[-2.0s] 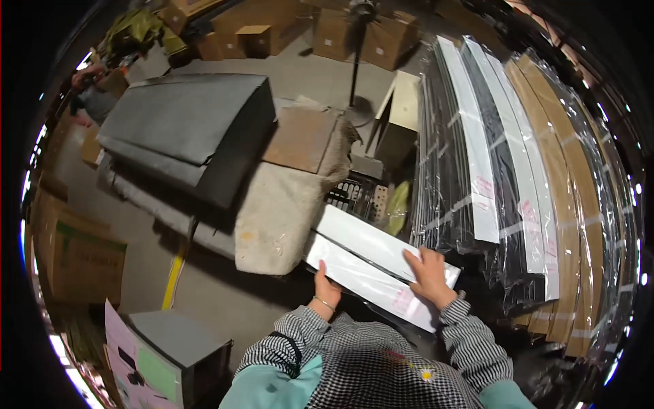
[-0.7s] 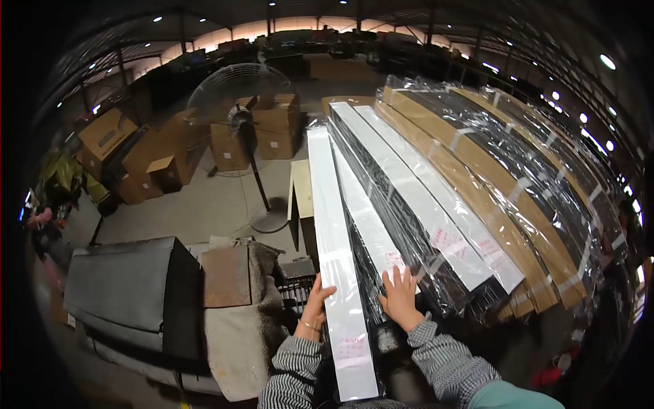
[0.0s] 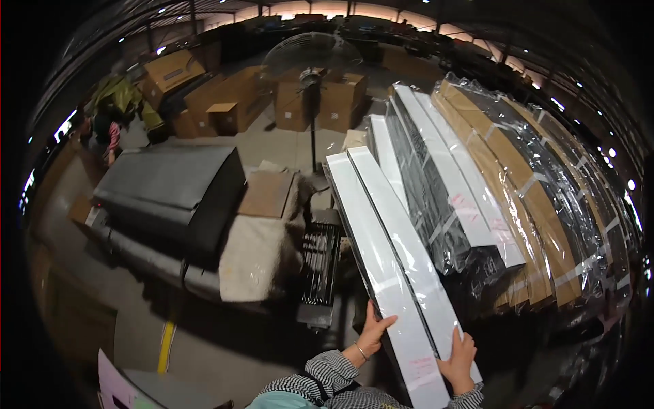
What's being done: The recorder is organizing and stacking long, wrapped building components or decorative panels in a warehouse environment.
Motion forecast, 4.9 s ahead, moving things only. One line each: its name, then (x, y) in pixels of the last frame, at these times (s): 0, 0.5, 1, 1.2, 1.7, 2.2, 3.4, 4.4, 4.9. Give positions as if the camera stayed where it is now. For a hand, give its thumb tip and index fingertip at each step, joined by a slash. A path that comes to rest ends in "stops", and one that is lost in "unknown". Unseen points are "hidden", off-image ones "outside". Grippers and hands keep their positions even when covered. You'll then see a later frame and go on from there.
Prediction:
long white wrapped panel pack: (380, 268) (357, 345) (326, 311) (322, 302) (323, 296) (321, 258) hidden hidden hidden
long white wrapped panel pack: (412, 256) (392, 321) (358, 283) (354, 275) (345, 270) (334, 242) hidden hidden hidden
long white wrapped panel pack: (387, 164) (387, 164) (387, 164) (387, 164) (387, 164) (387, 164) (363, 230) (349, 330) (334, 305)
long white wrapped panel pack: hidden hidden hidden hidden hidden hidden (390, 243) (376, 307) (348, 281)
left hand: (396, 318)/(378, 296) (403, 382)/(408, 383) (374, 338)/(380, 341) (360, 321)/(367, 325) (312, 295)/(314, 292) (321, 284)/(329, 285) (369, 294)/(356, 280) (402, 364)/(391, 364) (379, 328)/(376, 331)
right hand: (433, 360)/(458, 329) (473, 398)/(474, 369) (445, 348)/(439, 318) (432, 322)/(421, 295) (374, 296)/(365, 265) (382, 243)/(395, 224) (391, 331)/(416, 308) (425, 357)/(431, 324) (400, 318)/(393, 287)

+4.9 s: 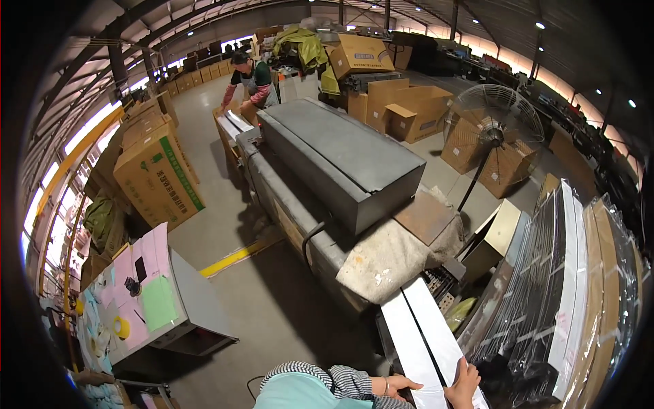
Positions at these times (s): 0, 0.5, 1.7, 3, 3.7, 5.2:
long white wrapped panel pack: (410, 343) (423, 323) hidden hidden hidden hidden
long white wrapped panel pack: (437, 332) (450, 304) hidden hidden hidden hidden
long white wrapped panel pack: (567, 276) (567, 276) (511, 293) (422, 353) (424, 336) hidden
long white wrapped panel pack: hidden hidden (556, 283) (451, 362) (449, 327) hidden
left hand: (421, 384)/(414, 384) (419, 325)/(414, 322) (497, 311)/(502, 296) (422, 406)/(424, 406) (425, 341)/(405, 338) (398, 335)/(402, 336)
right hand: (446, 388)/(465, 361) (453, 320)/(465, 301) (514, 349)/(539, 339) outside (466, 383)/(476, 357) (512, 346)/(528, 337)

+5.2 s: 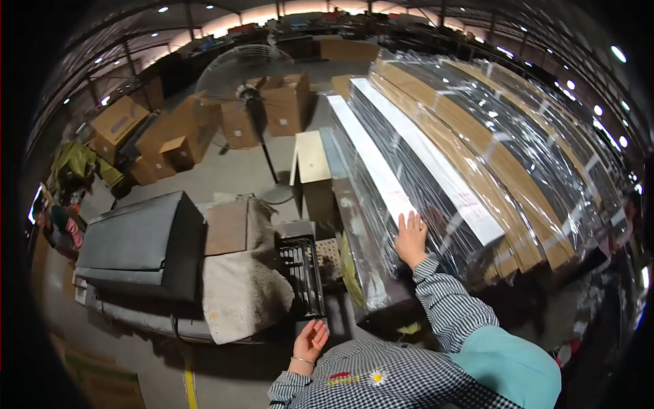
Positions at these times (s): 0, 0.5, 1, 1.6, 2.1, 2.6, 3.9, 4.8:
left hand: (310, 325)/(314, 321) (312, 337)/(315, 331) (320, 395)/(321, 390) outside outside outside unknown
right hand: (400, 235)/(404, 216) (407, 249)/(414, 226) (387, 352)/(384, 343) (298, 396)/(293, 388) (222, 386)/(222, 381) (140, 376)/(139, 373) (73, 343)/(74, 342) unknown

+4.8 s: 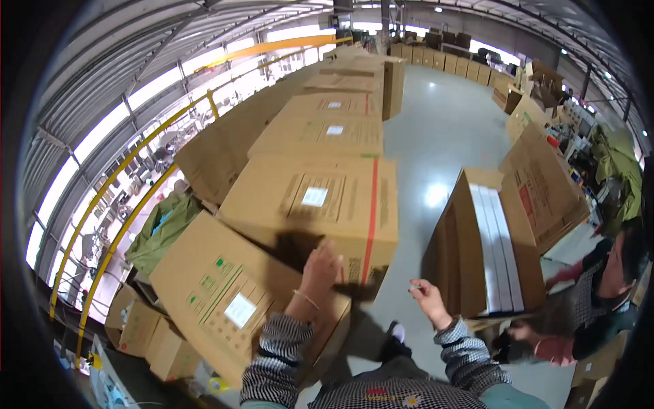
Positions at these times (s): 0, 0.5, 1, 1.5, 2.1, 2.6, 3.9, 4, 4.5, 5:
large empty cardboard box: (388, 85) (388, 85) (388, 85) (388, 85) (388, 85) (388, 85) (399, 76) (406, 76) (440, 84) (474, 105)
left hand: (338, 261)/(333, 246) (328, 211)/(311, 201) (287, 213)/(266, 217) (365, 105)/(357, 96) (387, 84)/(384, 82) (398, 70)/(398, 67) (370, 51)/(370, 53) (380, 51)/(380, 53) (425, 51)/(426, 50) (465, 65)/(464, 64)
right hand: (410, 290)/(410, 283) (380, 258)/(374, 234) (399, 194)/(392, 194) (436, 163)/(435, 165) (422, 107)/(421, 109) (421, 85)/(420, 88) (418, 77)/(421, 80) (424, 81)/(426, 84) (434, 102)/(433, 103) (448, 118)/(449, 123)

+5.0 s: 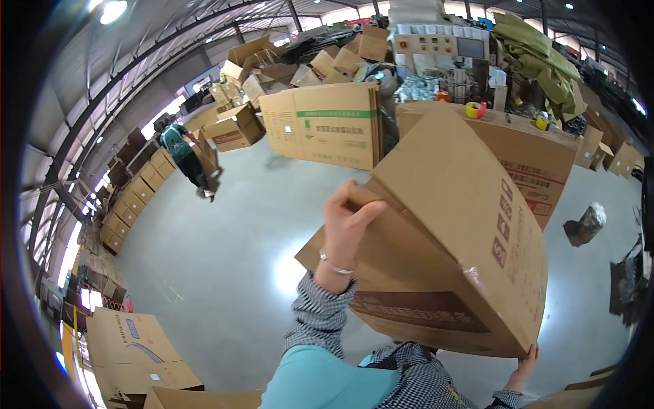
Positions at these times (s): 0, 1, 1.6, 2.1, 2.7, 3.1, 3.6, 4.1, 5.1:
large empty cardboard box: (445, 245) (624, 226) (630, 254) (637, 268) (637, 268) (637, 268) (637, 268) (637, 268) hidden
left hand: (382, 205)/(364, 203) (636, 181)/(633, 179) (640, 264)/(640, 248) (626, 282)/(624, 282) unknown
right hand: (535, 347)/(533, 342) (622, 287)/(620, 291) unknown

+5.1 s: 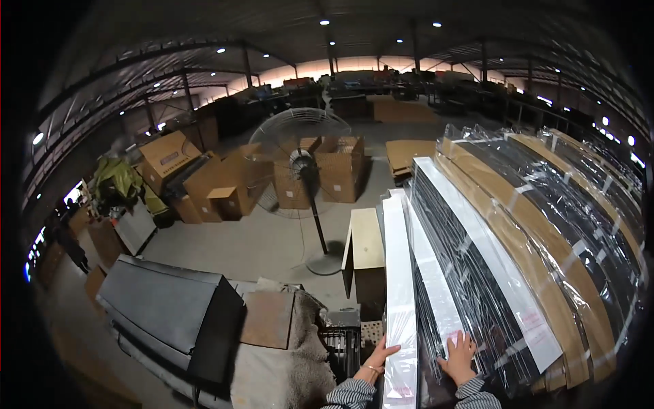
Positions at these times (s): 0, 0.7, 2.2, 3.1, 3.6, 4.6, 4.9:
long white wrapped panel pack: (400, 291) (418, 355) (364, 404) hidden hidden hidden hidden
long white wrapped panel pack: (433, 281) (446, 336) (364, 376) hidden hidden hidden hidden
long white wrapped panel pack: (488, 251) (488, 251) (488, 251) (418, 296) (406, 328) outside outside
long white wrapped panel pack: hidden (443, 306) (443, 306) (443, 306) (437, 311) outside outside
left hand: (400, 346)/(394, 333) (435, 398)/(412, 384) (345, 405)/(348, 403) (403, 332)/(407, 320) (417, 386)/(397, 370) outside outside
right hand: (439, 359)/(451, 340) outside/(486, 396) (417, 389)/(402, 369) (463, 377)/(477, 357) (437, 394)/(458, 369) outside outside/(461, 402)

